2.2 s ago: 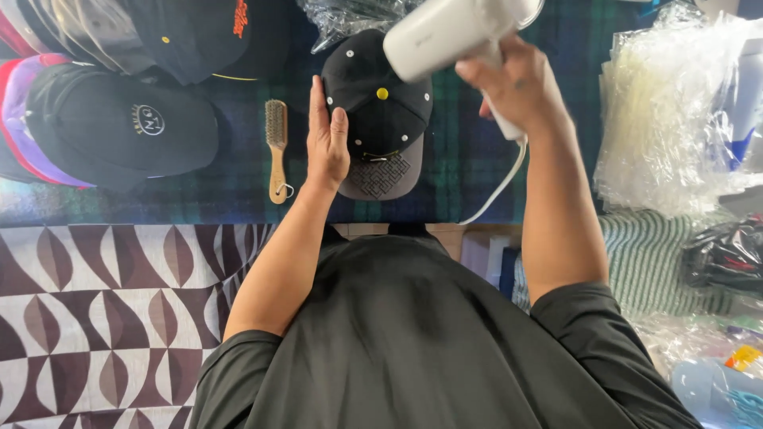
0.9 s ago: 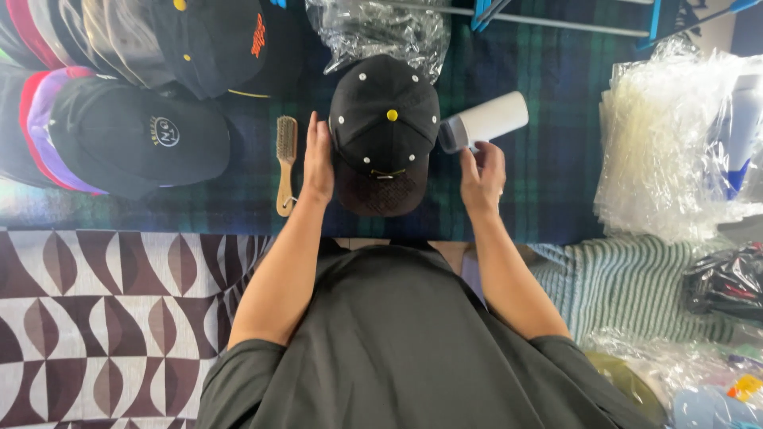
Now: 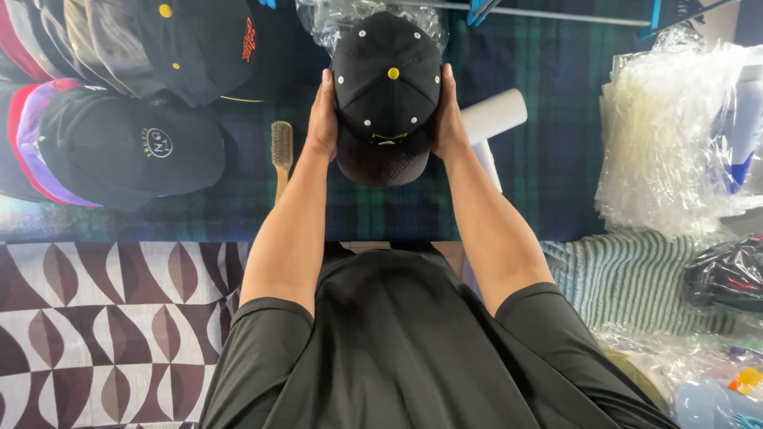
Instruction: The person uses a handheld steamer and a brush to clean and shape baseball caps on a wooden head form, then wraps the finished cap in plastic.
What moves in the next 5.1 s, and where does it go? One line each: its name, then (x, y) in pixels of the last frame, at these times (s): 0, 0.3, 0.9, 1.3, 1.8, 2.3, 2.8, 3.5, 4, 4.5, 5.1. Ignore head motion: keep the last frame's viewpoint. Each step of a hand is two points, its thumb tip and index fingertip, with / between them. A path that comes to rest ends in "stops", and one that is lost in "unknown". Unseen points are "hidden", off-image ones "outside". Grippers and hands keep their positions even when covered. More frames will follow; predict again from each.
black baseball cap with yellow underbrim: (386, 98) (386, 99) (387, 92) (349, 105) (329, 133) (358, 158) (379, 191) (376, 188) (379, 176) (374, 176) (372, 174)
wooden-handled brush: (281, 157) (281, 157) (281, 157) (281, 157) (388, 189) (486, 218) (421, 209) (418, 210) (382, 213) (407, 193) (415, 197)
left hand: (324, 78)/(337, 73) (331, 124)/(329, 114) (352, 152)/(316, 109) (315, 177)/(326, 157) (280, 199)/(276, 188) (337, 231)/(329, 214) (353, 235)/(346, 222) (346, 235)/(340, 225) (356, 221)/(347, 207) (342, 223)/(337, 226) (338, 218)/(333, 202)
right hand: (450, 68)/(418, 64) (448, 106)/(432, 102) (442, 118)/(449, 92) (425, 148)/(405, 148) (303, 209)/(306, 199) (504, 274)/(519, 237) (439, 236)/(437, 218) (431, 234)/(431, 218) (397, 243)/(399, 230) (423, 228)/(423, 211) (428, 233)/(430, 210)

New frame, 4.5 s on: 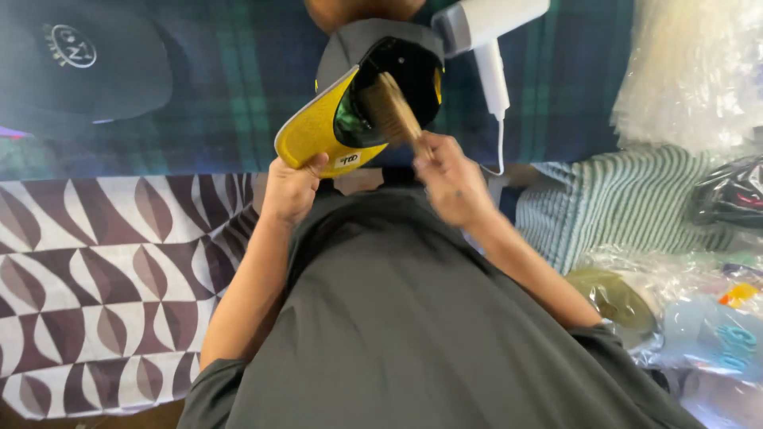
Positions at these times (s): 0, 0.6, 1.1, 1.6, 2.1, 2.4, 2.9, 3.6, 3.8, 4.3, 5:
black baseball cap with yellow underbrim: (361, 98) (357, 94) (340, 97) (357, 93) (341, 103) (341, 84) (352, 72) (359, 77) (339, 93) (337, 84) (355, 102)
wooden-handled brush: (399, 117) (407, 122) (400, 127) (373, 161) (380, 122) (386, 142) (385, 134) (376, 166) (380, 121) (405, 113) (363, 131)
left hand: (325, 155)/(319, 158) (318, 148)/(310, 129) (304, 136)/(293, 123) (317, 105)/(298, 59) (325, 66)/outside (329, 33)/outside (317, 39)/outside (318, 72)/outside (315, 42)/outside (285, 59)/outside (300, 141)/(271, 119)
right hand: (418, 161)/(419, 140) (423, 167)/(426, 140) (422, 164)/(418, 141) (407, 188)/(396, 166) (429, 136)/(412, 127) (436, 162)/(412, 139) (432, 173)/(423, 142) (418, 184)/(407, 163) (438, 145)/(415, 128) (446, 158)/(440, 127) (391, 163)/(382, 142)

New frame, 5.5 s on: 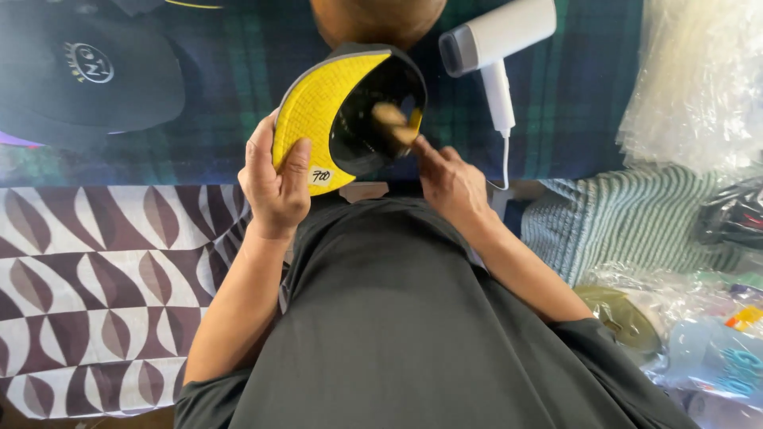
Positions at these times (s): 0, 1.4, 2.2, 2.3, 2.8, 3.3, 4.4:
black baseball cap with yellow underbrim: (352, 117) (375, 96) (392, 70) (388, 66) (402, 70) (396, 85) (421, 96)
wooden-handled brush: (397, 126) (516, 34) (376, 167) (394, 113) (394, 132) (358, 184) hidden
left hand: (299, 137)/(279, 114) (313, 80)/(315, 39) (362, 28)/(357, 15) (353, 34)/(346, 33) (368, 38)/(360, 48) (362, 52)/(356, 54) (371, 251)/(385, 179)
right hand: (420, 169)/(414, 140) (464, 89)/(488, 73) (410, 192)/(396, 165) (429, 156)/(416, 115) (413, 154)/(399, 121) (391, 205)/(375, 176) (439, 126)/(468, 87)

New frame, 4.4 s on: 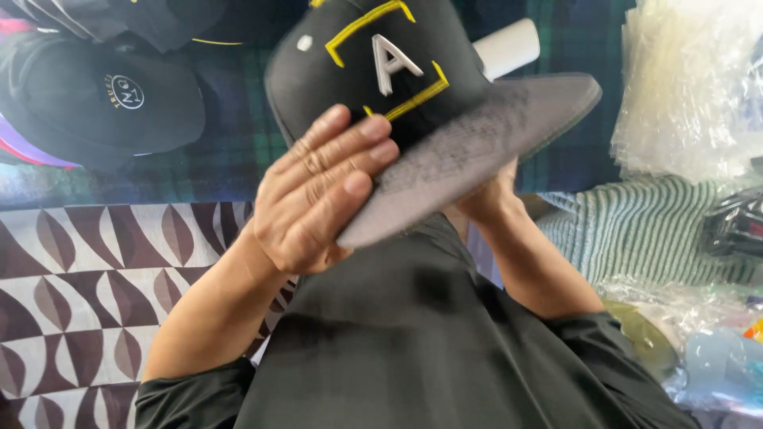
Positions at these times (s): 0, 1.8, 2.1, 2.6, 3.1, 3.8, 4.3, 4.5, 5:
black baseball cap with yellow underbrim: (405, 107) (360, 123) (363, 144) (371, 149) (360, 152) (362, 147) (371, 104) (376, 92) (376, 76)
wooden-handled brush: hidden (402, 150) (398, 168) (404, 160) (424, 152) (393, 143) (385, 187) (426, 143) (384, 156)
left hand: (366, 246)/(376, 179) (301, 161)/(290, 161) (317, 182)/(292, 157) (329, 129)/(313, 123) (305, 178)/(304, 191) (305, 175)/(305, 194) (354, 170)/(348, 171) (348, 168)/(355, 165) (350, 155)/(339, 150)
right hand: (433, 140)/(457, 104) (420, 161)/(402, 150) (415, 184)/(409, 171) (423, 188)/(420, 169) (430, 188)/(433, 176) (407, 179)/(408, 158) (391, 195)/(387, 163) (427, 173)/(428, 145) (410, 193)/(406, 155)

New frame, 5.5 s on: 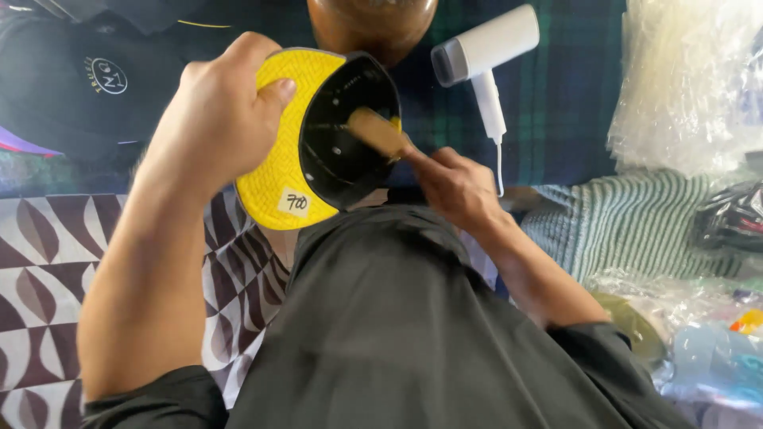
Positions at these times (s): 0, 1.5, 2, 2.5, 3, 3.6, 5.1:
black baseball cap with yellow underbrim: (322, 137) (391, 185) (334, 143) (336, 135) (345, 127) (322, 112) (354, 97)
wooden-handled brush: (385, 137) (382, 159) (383, 175) (413, 159) (371, 187) (376, 168) (364, 146)
left hand: (290, 90)/(283, 56) (324, 140)/(335, 144) (245, 157)/(257, 157) (308, 188)/(295, 176) (305, 202)/(297, 182) (304, 184)/(295, 162) (342, 139)/(305, 90)
right hand: (423, 178)/(406, 154) (423, 165)/(425, 159) (429, 206)/(429, 194) (427, 197)/(422, 172) (412, 206)/(408, 185) (412, 204)/(403, 179) (383, 187)/(375, 143)

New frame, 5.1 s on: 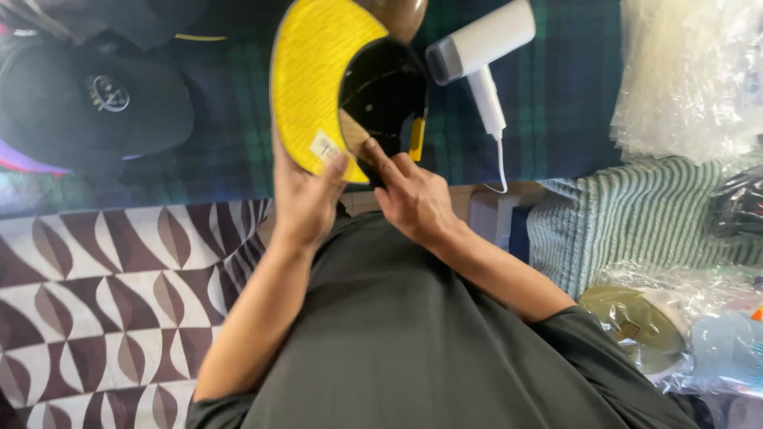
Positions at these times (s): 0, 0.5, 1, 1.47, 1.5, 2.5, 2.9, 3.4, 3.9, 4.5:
black baseball cap with yellow underbrim: (346, 93) (320, 80) (338, 83) (359, 47) (360, 43) (420, 70) (414, 40) (385, 57) (142, 43) (342, 52)
wooden-handled brush: (360, 142) (330, 163) (373, 112) (382, 157) (385, 135) hidden hidden hidden (479, 80) outside
left hand: (334, 136)/(296, 87) (287, 123)/(277, 113) (284, 65)/(275, 43) (355, 69)/(346, 16) (351, 74)/(340, 18) (444, 181)/(443, 177) (417, 173)/(411, 125) (408, 182)/(408, 158) (159, 108)/(129, 84) (372, 186)/(397, 186)
right hand: (381, 183)/(371, 138) (379, 184)/(361, 163) (415, 153)/(399, 131) (418, 179)/(397, 155) (423, 159)/(404, 133) (451, 130)/(455, 94) (434, 116)/(445, 81) (400, 202)/(388, 187) (486, 135)/(495, 106) (541, 62)/(521, 76)

